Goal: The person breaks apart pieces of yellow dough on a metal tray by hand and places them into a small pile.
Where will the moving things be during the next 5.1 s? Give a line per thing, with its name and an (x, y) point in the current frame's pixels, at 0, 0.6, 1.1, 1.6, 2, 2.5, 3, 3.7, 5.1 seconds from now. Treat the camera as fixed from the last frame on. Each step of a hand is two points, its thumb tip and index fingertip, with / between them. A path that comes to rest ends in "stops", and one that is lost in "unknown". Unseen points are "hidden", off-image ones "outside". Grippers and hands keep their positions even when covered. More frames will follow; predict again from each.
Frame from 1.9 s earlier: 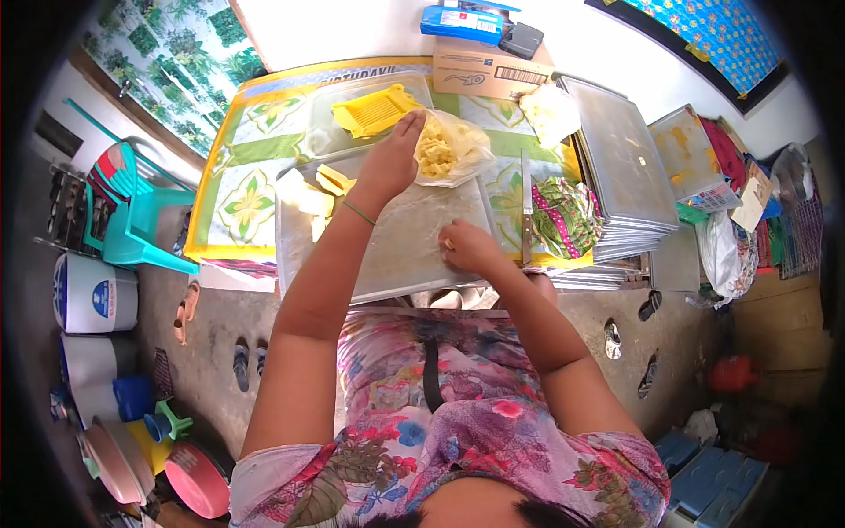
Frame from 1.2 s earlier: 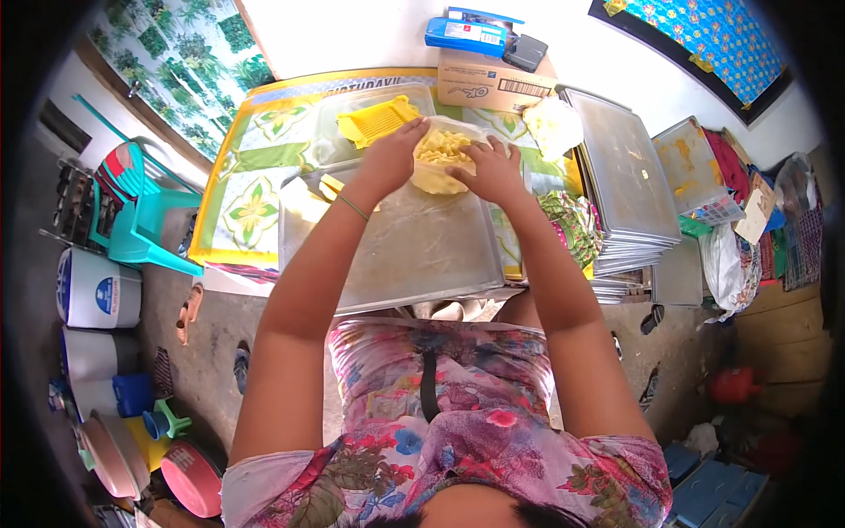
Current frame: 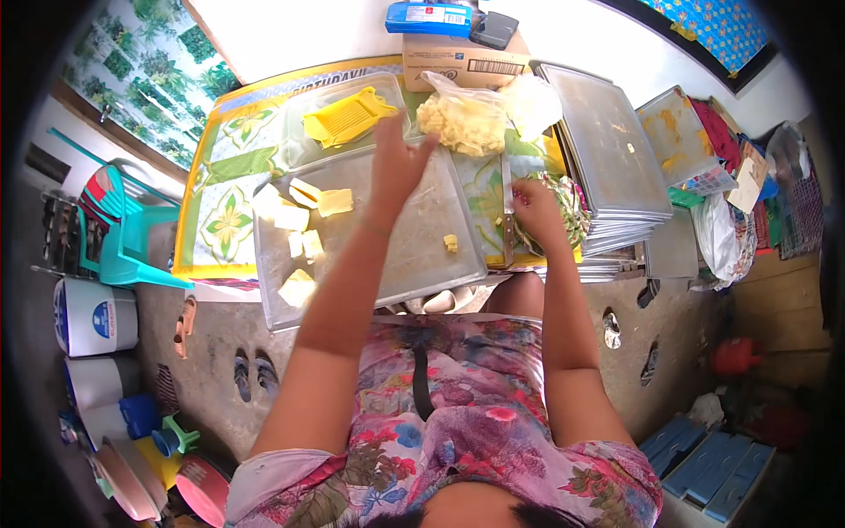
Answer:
small clump of yellow dough bits: (450, 243) (455, 223) (493, 177) (492, 134) hidden hidden hidden hidden hidden
thick yellow dough block: (297, 286) (297, 286) (297, 286) (297, 286) (297, 286) (297, 286) (301, 280) (377, 245) (325, 255)
left hand: (434, 131)/(410, 110) (462, 232)/(457, 213) (463, 108)/(458, 95) (469, 130)/(467, 133) (455, 151)/(457, 151) (402, 243)/(399, 218) (316, 286)/(277, 261) (390, 242)/(363, 218) (312, 244)/(293, 232)
right hand: (513, 198)/(515, 181) (490, 203)/(479, 207) (496, 160)/(488, 158) (487, 111)/(480, 111) (474, 94)/(483, 77) (467, 174)/(470, 161) (410, 251)/(416, 220) (408, 246)/(414, 222) (410, 240)/(417, 210)

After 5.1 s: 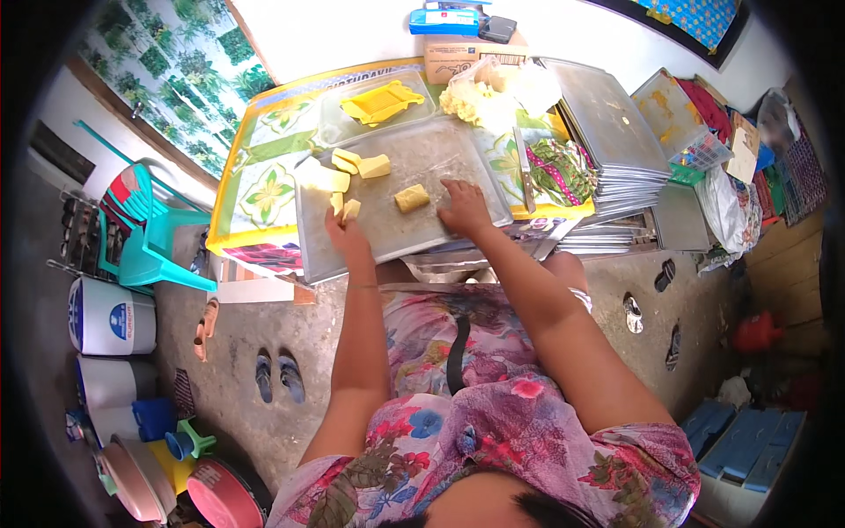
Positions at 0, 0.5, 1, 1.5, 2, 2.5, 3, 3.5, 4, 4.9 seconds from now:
small yellow dough piece: (350, 211) (356, 229) (386, 228) (390, 219) (392, 203) (398, 185) (397, 179) (406, 181) (408, 182) (419, 190)
left hand: (349, 210)/(332, 200) (346, 230)/(346, 220) (389, 225)/(388, 216) (388, 216)/(389, 207) (393, 208)/(389, 201) (401, 197)/(389, 188) (396, 193)/(386, 182) (402, 192)/(396, 180) (409, 197)/(397, 177) (417, 197)/(403, 183)
right hand: (439, 205)/(445, 179) (390, 204)/(392, 171) (396, 227)/(387, 211) (400, 216)/(394, 204) (406, 203)/(396, 197) (410, 193)/(402, 178) (407, 186)/(395, 176) (420, 174)/(409, 172) (429, 163)/(420, 169) (426, 181)/(421, 183)

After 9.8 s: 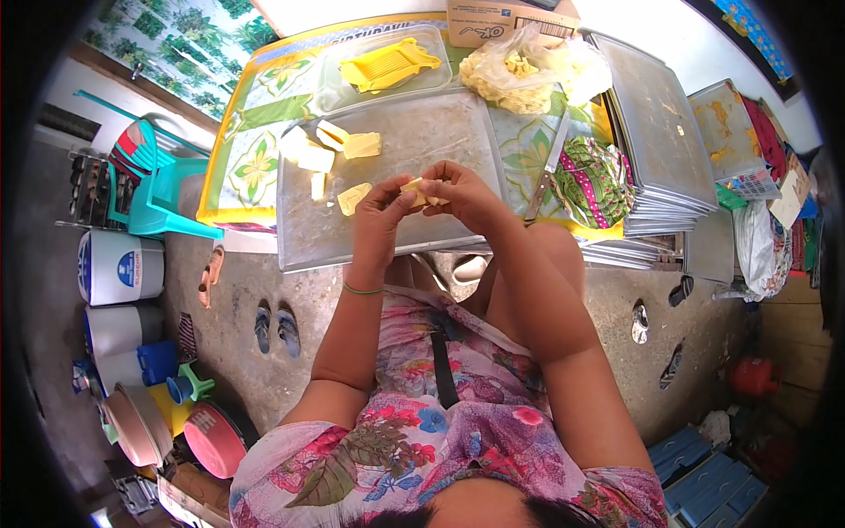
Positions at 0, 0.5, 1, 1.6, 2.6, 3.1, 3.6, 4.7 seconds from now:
small yellow dough piece: (416, 191) (424, 190) (422, 188) (422, 187) (429, 175) (427, 176) (435, 169) (441, 168)
left hand: (409, 190)/(409, 176) (409, 188)/(412, 176) (407, 187)/(411, 175) (409, 188)/(409, 173) (411, 177)/(415, 167) (403, 170)/(409, 163) (420, 170)/(423, 161) (418, 168)/(425, 161)
right hand: (425, 178)/(423, 175) (429, 169)/(423, 174) (424, 177)/(420, 172) (431, 174)/(424, 167) (425, 175)/(425, 161) (434, 163)/(430, 158) (431, 171)/(433, 155) (430, 178)/(435, 154)

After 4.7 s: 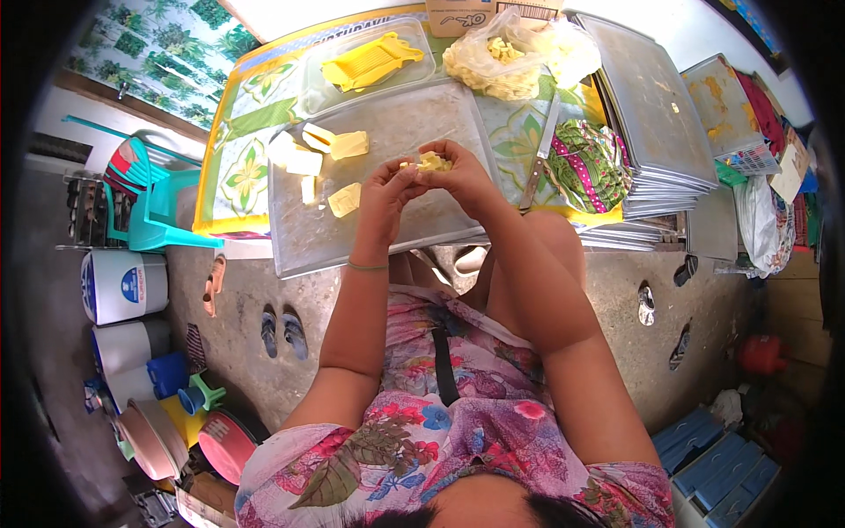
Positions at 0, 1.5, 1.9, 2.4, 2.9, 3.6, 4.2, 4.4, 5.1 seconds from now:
left hand: (405, 164)/(413, 156) (397, 164)/(407, 156) (403, 162)/(408, 154) (400, 163)/(407, 157) (399, 163)/(407, 157) (394, 163)/(407, 154) (401, 163)/(402, 149) (410, 167)/(407, 145) (361, 207)/(346, 183)
right hand: (418, 173)/(423, 148) (421, 162)/(422, 145) (422, 161)/(423, 142) (428, 154)/(419, 146) (422, 162)/(421, 145) (423, 165)/(423, 145) (429, 150)/(427, 139) (434, 148)/(439, 125) (434, 158)/(435, 133)

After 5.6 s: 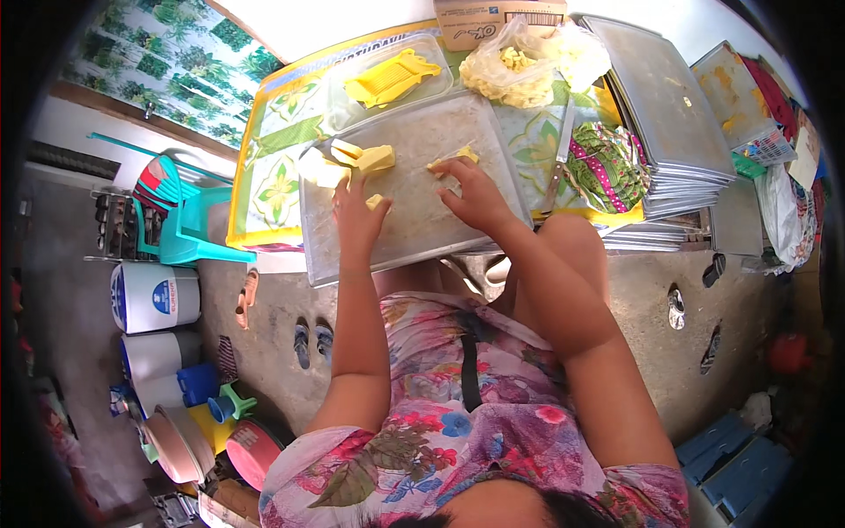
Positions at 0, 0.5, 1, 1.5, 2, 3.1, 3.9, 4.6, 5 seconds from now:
yellow dough slab: (376, 158) (387, 164) (393, 168) (414, 197) (412, 198) (421, 199) (424, 195) stops
left hand: (383, 197)/(363, 174) (393, 173)/(379, 155) (390, 172)/(382, 162) (414, 200)/(412, 185) (412, 199)/(410, 185) (423, 206)/(416, 183) (415, 198)/(413, 178) (417, 195)/(412, 182) (409, 191)/(410, 177)
right hand: (442, 190)/(437, 168) (439, 194)/(432, 173) (431, 195)/(425, 166) (433, 195)/(422, 176) (430, 194)/(420, 179) (441, 189)/(427, 169) (436, 187)/(432, 171) (435, 191)/(434, 178) (437, 180)/(429, 173)

